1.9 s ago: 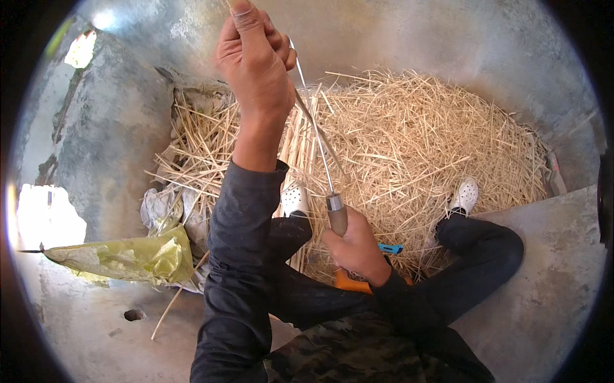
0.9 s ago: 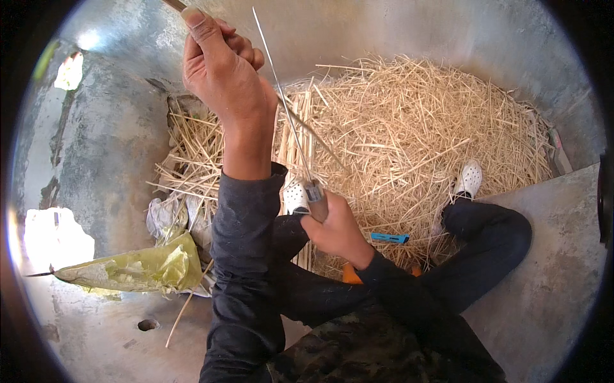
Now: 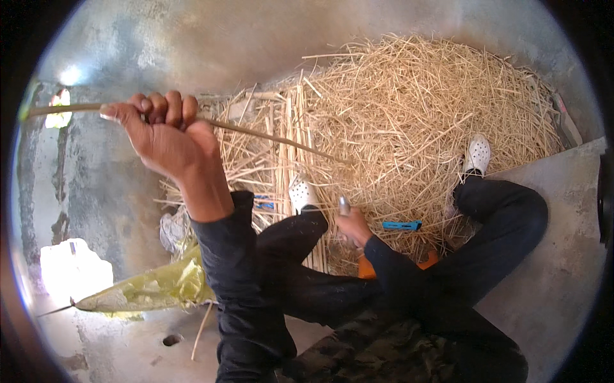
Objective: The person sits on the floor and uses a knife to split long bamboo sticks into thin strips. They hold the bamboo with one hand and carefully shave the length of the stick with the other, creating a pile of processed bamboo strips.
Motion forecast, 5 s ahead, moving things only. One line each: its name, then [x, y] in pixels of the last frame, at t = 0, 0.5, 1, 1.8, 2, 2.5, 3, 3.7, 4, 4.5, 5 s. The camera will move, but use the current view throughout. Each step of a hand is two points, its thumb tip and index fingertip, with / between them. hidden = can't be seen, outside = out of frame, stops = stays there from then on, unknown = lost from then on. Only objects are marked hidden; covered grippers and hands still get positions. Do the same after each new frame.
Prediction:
thin bamboo strip: [235, 128] [222, 149] [240, 174] [242, 152] [240, 144] [235, 139] [249, 131] [269, 124] [253, 126] [255, 122] [274, 126]
long knife with wooden handle: [342, 191] [271, 172] [279, 193] [293, 191] [301, 178] [315, 181] [321, 179] [300, 168] [287, 164] [325, 175] [341, 164]
left hand: [107, 118]/[145, 114] [99, 153]/[143, 141] [107, 169]/[155, 154] [110, 144]/[158, 131] [105, 139]/[150, 127] [108, 122]/[152, 115] [116, 104]/[164, 101] [141, 107]/[196, 118] [129, 117]/[179, 124] [132, 114]/[186, 122] [145, 108]/[206, 117]
right hand: [332, 219]/[331, 219] [303, 233]/[304, 223] [313, 259]/[314, 252] [325, 252]/[326, 244] [329, 249]/[331, 243] [338, 243]/[343, 240] [343, 242]/[349, 241] [331, 239]/[334, 231] [324, 237]/[327, 232] [333, 221]/[336, 218] [350, 210]/[354, 211]

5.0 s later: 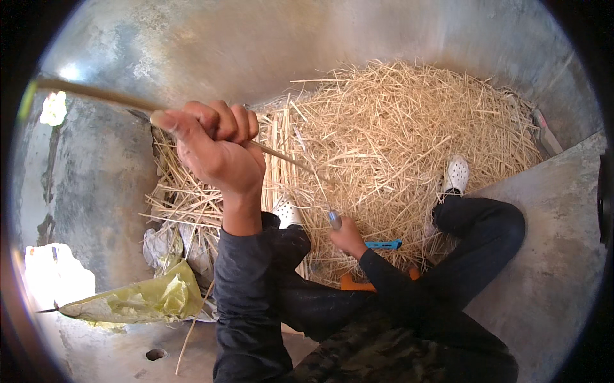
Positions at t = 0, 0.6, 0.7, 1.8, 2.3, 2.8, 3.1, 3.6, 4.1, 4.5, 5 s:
thin bamboo strip: [265, 149] [233, 153] [227, 153] [220, 153] [218, 151] [219, 146] [219, 154] [216, 155] [213, 162] stops
long knife with wooden handle: [321, 187] [281, 176] [265, 173] [337, 206] [341, 211] [325, 202] [334, 199] [334, 210] [310, 197] [334, 213] [266, 184]
left hand: [153, 123]/[205, 137] [127, 138]/[168, 142] [126, 142]/[166, 148] [121, 149]/[158, 153] [123, 132]/[160, 137] [127, 126]/[165, 129] [127, 134]/[164, 139] [118, 138]/[155, 142] [120, 146]/[156, 149] [120, 141]/[152, 146] [119, 160]/[150, 160]
right hand: [331, 230]/[334, 231] [302, 219]/[305, 221] [293, 223]/[296, 221] [337, 235]/[338, 235] [341, 238]/[341, 240] [332, 238]/[334, 235] [333, 227]/[334, 229] [332, 233]/[338, 235] [327, 235]/[330, 231] [332, 239]/[334, 240] [287, 240]/[289, 235]

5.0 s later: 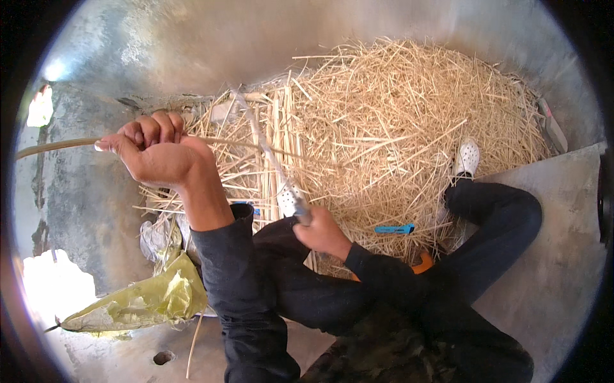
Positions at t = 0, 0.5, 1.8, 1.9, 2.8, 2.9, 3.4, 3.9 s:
thin bamboo strip: [223, 141] [228, 130] [230, 129] [231, 123] [216, 139] [183, 164] [113, 240] hidden
long knife with wooden handle: [276, 165] [254, 151] [344, 187] [340, 184] [348, 199] [349, 199] [365, 201] [357, 214]
left hand: [100, 146]/[140, 142] [101, 140]/[145, 132] [103, 149]/[142, 137] [105, 141]/[142, 131] [92, 150]/[120, 144] [51, 191]/[79, 182] [134, 379]/[128, 351] [181, 244]/[190, 244]
right hand: [301, 228]/[303, 222] [286, 224]/[294, 226] [340, 212]/[342, 214] [335, 210]/[336, 213] [348, 229]/[352, 232] [348, 229]/[350, 234] [377, 238]/[380, 237] [375, 247]/[379, 248]

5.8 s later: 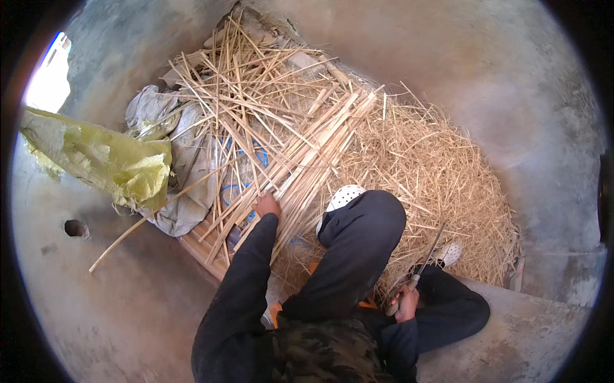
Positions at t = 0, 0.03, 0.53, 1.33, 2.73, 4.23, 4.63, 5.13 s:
long knife with wooden handle: [424, 261] [424, 261] [422, 260] [415, 255] [361, 225] [335, 190] [333, 170] [359, 207]
wide flat bamboo strip: [283, 182] [282, 182] [272, 165] [327, 30] [386, 134] [412, 155] [413, 151] [439, 156]
left hand: [276, 202]/[270, 197] [276, 202]/[271, 197] [274, 165]/[268, 164] outside [336, 14]/[350, 65] [389, 86]/[385, 119] [395, 79]/[390, 114] [437, 87]/[420, 119]
right hand: [402, 286]/[402, 288] [402, 287]/[403, 288] [402, 283]/[402, 286] [398, 280]/[398, 283] [357, 253]/[357, 250] [346, 227]/[345, 223] [346, 230]/[346, 228] [355, 230]/[354, 232]

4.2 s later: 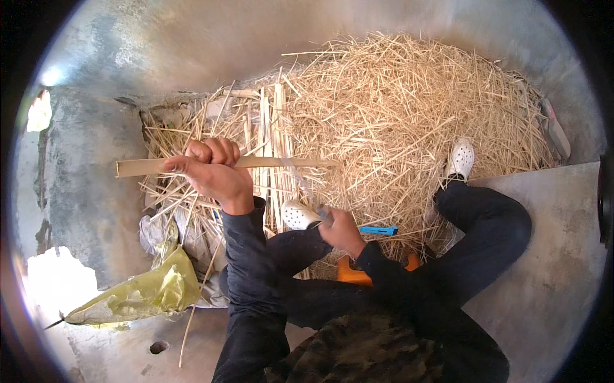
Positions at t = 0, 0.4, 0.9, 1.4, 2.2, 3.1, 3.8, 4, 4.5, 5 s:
long knife with wooden handle: [307, 190] [293, 176] [347, 183] [346, 186] [352, 197] [335, 196] [349, 170] [398, 132] [428, 141] [428, 141]
wide flat bamboo strip: [254, 162] [250, 159] [271, 139] [267, 137] [249, 144] [188, 237] [145, 200] [153, 202] [132, 252] [157, 263]
left hand: [159, 172]/[205, 166] [158, 162]/[204, 159] [174, 128]/[221, 136] [169, 117]/[215, 125] [158, 136]/[199, 139] [78, 259]/[127, 236] [70, 354]/[77, 333] [80, 348]/[88, 329] unknown
right hand: [324, 222]/[325, 216] [329, 222]/[331, 219] [346, 211]/[348, 213] [343, 208]/[345, 212] [349, 221]/[351, 223] [344, 226]/[346, 227] [372, 205]/[376, 202] [416, 160]/[423, 156] [375, 226]/[377, 217] [377, 224]/[380, 216]

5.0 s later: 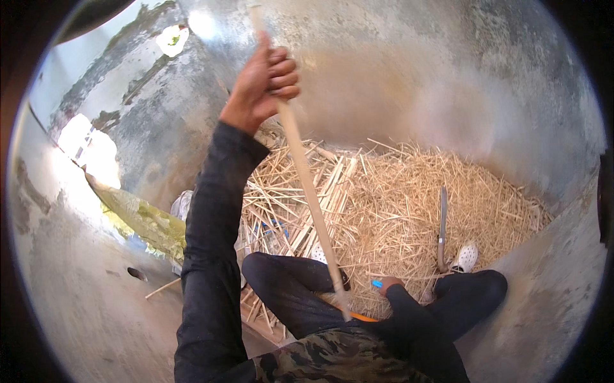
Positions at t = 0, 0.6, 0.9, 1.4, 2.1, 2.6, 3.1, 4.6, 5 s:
wide flat bamboo strip: [301, 168] [347, 188] [359, 208] [343, 203] [340, 217] [341, 217] [352, 204] [390, 173] [390, 172]
blue utility cutter: [379, 284] [416, 236] [429, 267] [418, 255] [382, 239] [393, 241] [438, 227] [417, 161] [403, 171]
left hand: [261, 35]/[271, 62] [355, 167]/[366, 168] [346, 267]/[353, 260] [333, 237]/[346, 228] [309, 234]/[343, 234] [308, 239]/[342, 236] [327, 241]/[348, 230] [396, 173]/[401, 174] [390, 181]/[397, 176]
right hand: [380, 290]/[384, 286] [412, 245]/[409, 242] [431, 266]/[430, 263] [428, 264]/[422, 259] [405, 245]/[394, 236] [410, 260]/[402, 230] [438, 232]/[455, 203] [410, 170]/[421, 180] [397, 173]/[416, 183]

